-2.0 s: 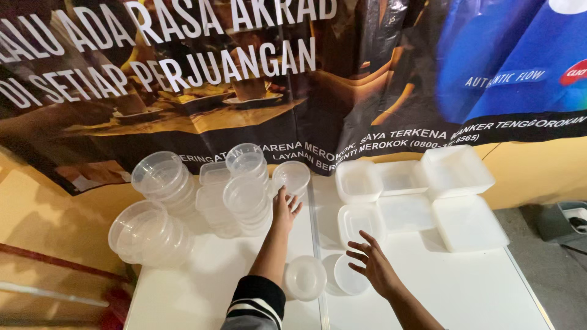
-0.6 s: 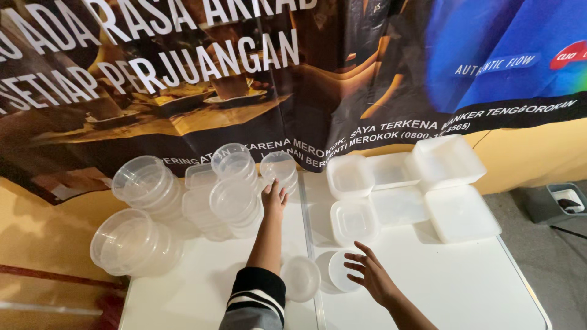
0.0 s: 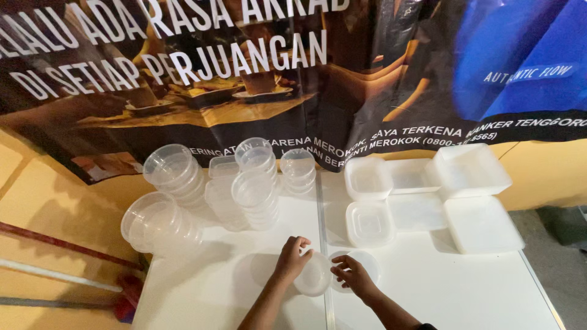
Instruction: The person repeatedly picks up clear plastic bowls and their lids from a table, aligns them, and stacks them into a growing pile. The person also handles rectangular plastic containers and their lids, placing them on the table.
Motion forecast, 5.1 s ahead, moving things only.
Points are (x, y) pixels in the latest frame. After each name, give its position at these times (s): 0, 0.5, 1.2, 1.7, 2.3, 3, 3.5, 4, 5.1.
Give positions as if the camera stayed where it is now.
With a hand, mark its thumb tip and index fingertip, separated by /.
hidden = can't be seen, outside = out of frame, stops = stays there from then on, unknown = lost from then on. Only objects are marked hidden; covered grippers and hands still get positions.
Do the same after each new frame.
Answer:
round clear plastic bowl: (311, 274) (311, 272) (314, 258) (311, 256) (312, 258) (311, 257) (314, 253) (329, 254) (331, 258)
round clear plastic lid: (360, 269) (360, 269) (360, 269) (360, 269) (355, 266) (368, 250) (352, 230) (332, 253) (332, 257)
left hand: (311, 252)/(307, 243) (295, 262)/(291, 260) (283, 243)/(297, 244) (288, 240)/(318, 238) (290, 242)/(320, 241) (290, 241)/(319, 239) (289, 237)/(319, 233) (302, 240)/(327, 238) (313, 250)/(315, 234)
right hand: (333, 268)/(334, 264) (330, 268)/(333, 264) (335, 252)/(336, 253) (349, 258)/(355, 249) (345, 284)/(361, 254) (384, 241)/(366, 228) (364, 236)/(362, 224) (339, 240)/(340, 227) (345, 252)/(336, 232)

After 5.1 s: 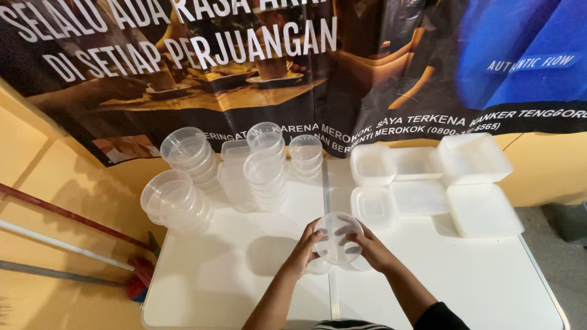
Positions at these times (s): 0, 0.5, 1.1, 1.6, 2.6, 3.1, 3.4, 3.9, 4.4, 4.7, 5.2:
round clear plastic bowl: (337, 241) (332, 240) (331, 233) (337, 253) (307, 158) (300, 144) stops
round clear plastic lid: (338, 237) (333, 236) (331, 229) (337, 252) (308, 155) (301, 139) (300, 140) (302, 138) stops
left hand: (319, 233)/(321, 220) (318, 232)/(322, 222) (315, 229)/(314, 218) (325, 244)/(325, 229) (302, 166)/(302, 169) (298, 146)/(299, 151) (299, 146)/(299, 152) (303, 149)/(293, 156) (328, 221)/(325, 210) (310, 252)/(305, 241) (303, 249)/(299, 247)
right hand: (350, 236)/(341, 218) (347, 234)/(342, 218) (350, 236)/(347, 218) (352, 239)/(339, 220) (368, 229)/(364, 221) (372, 238)/(369, 231) (372, 238)/(369, 232) (358, 242)/(354, 236) (331, 260)/(335, 251) stops

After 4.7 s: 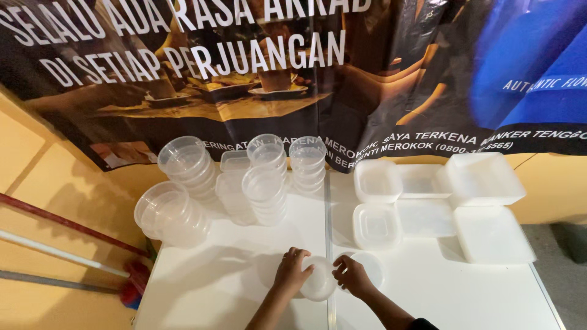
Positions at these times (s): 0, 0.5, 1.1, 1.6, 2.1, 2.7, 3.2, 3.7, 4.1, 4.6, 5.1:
round clear plastic bowl: (317, 278) (317, 280) (328, 255) (328, 253) (331, 259) (329, 260) (327, 257) (327, 253) (338, 256) (337, 260) (336, 264)
round clear plastic lid: (366, 270) (366, 270) (366, 270) (366, 270) (365, 273) (366, 271) (388, 249) (367, 235) (341, 253) (339, 256) (338, 260)
left hand: (312, 267)/(307, 256) (305, 264)/(301, 261) (302, 243)/(323, 246) (302, 239)/(333, 238) (304, 242)/(335, 243) (302, 243)/(332, 244) (301, 242)/(330, 243) (301, 239)/(328, 237) (312, 238)/(337, 239) (306, 237)/(328, 240) (321, 248)/(327, 241)
right hand: (334, 272)/(337, 267) (335, 272)/(337, 267) (351, 250)/(346, 245) (361, 256)/(365, 244) (351, 289)/(371, 260) (354, 288)/(372, 258) (412, 249)/(383, 233) (379, 241)/(379, 233) (348, 243)/(349, 235) (346, 247)/(344, 237) (342, 249)/(344, 232)

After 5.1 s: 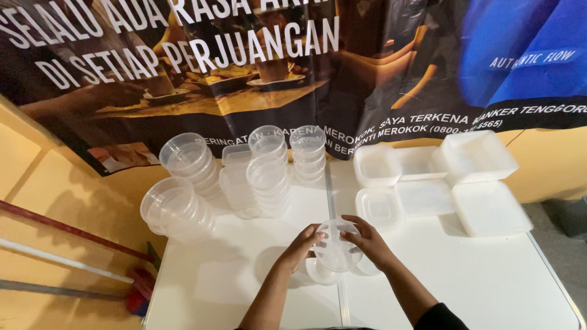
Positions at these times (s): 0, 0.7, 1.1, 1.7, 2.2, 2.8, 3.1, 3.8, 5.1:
round clear plastic bowl: (338, 247) (333, 227) (332, 240) (328, 223) (331, 236) (334, 232) (333, 228) (305, 205) (305, 203)
round clear plastic lid: (338, 245) (333, 224) (333, 237) (328, 220) (331, 233) (335, 228) (334, 225) (305, 202) (305, 199)
left hand: (322, 234)/(326, 228) (321, 233)/(314, 216) (319, 227)/(322, 218) (314, 222)/(311, 209) (317, 227)/(318, 217) (320, 231)/(317, 222) (323, 235)/(318, 227) (307, 210)/(307, 213) (313, 233)/(311, 230)
right hand: (342, 232)/(343, 217) (350, 227)/(345, 215) (349, 235)/(342, 218) (344, 227)/(344, 209) (348, 235)/(341, 214) (351, 228)/(348, 215) (351, 225)/(350, 214) (370, 231)/(371, 224) (354, 272)/(374, 243)

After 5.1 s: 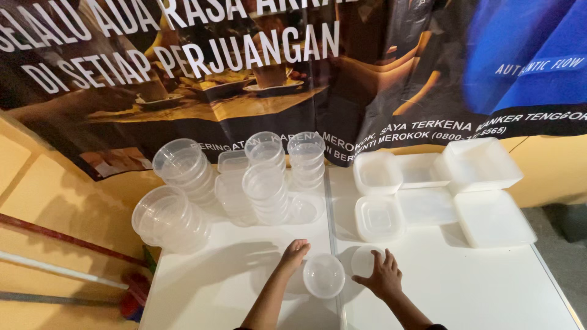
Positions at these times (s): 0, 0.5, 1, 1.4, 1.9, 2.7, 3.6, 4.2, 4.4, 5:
round clear plastic bowl: (324, 275) (324, 275) (323, 276) (326, 267) (334, 264) (331, 262) (330, 260) (341, 267) (342, 266) (336, 252)
round clear plastic lid: (368, 262) (368, 262) (368, 262) (368, 262) (368, 262) (373, 268) (378, 247) (348, 268) (348, 267) (338, 251)
left hand: (312, 240)/(310, 236) (311, 261)/(308, 259) (309, 257)/(305, 258) (313, 252)/(307, 251) (309, 245)/(328, 244) (308, 243)/(325, 243) (309, 239)/(328, 240) (319, 242)/(341, 244) (318, 245)/(338, 245) (319, 246)/(322, 232)
right hand: (353, 281)/(374, 251) (356, 280)/(375, 250) (356, 272)/(371, 246) (350, 264)/(351, 258) (359, 260)/(356, 258) (364, 283)/(366, 283) (403, 228)/(400, 231) (352, 238)/(352, 242) (351, 238)/(352, 242) (349, 248)/(348, 233)

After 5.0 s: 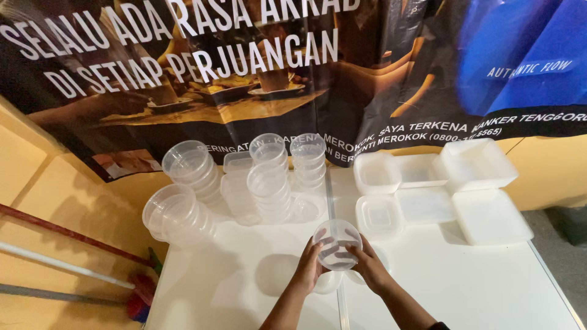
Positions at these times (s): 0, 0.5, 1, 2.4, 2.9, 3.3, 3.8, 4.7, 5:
round clear plastic bowl: (337, 248) (341, 254) (340, 241) (345, 250) (345, 247) (306, 210) (303, 204) (307, 201) (307, 201)
round clear plastic lid: (338, 244) (342, 252) (340, 238) (345, 247) (345, 244) (305, 206) (303, 200) (307, 197) (307, 197)
left hand: (320, 243)/(324, 230) (319, 236)/(332, 239) (319, 235)/(327, 230) (330, 245)/(330, 232) (328, 248)/(329, 242) (301, 214)/(298, 215) (300, 204)/(300, 206) (305, 262)/(302, 261) (310, 262)/(306, 261)
right hand: (349, 244)/(348, 230) (353, 245)/(345, 235) (361, 241)/(363, 229) (359, 249)/(357, 231) (363, 242)/(363, 227) (375, 243)/(374, 233) (380, 252)/(379, 241) (339, 272)/(342, 268) (344, 270)/(346, 265)

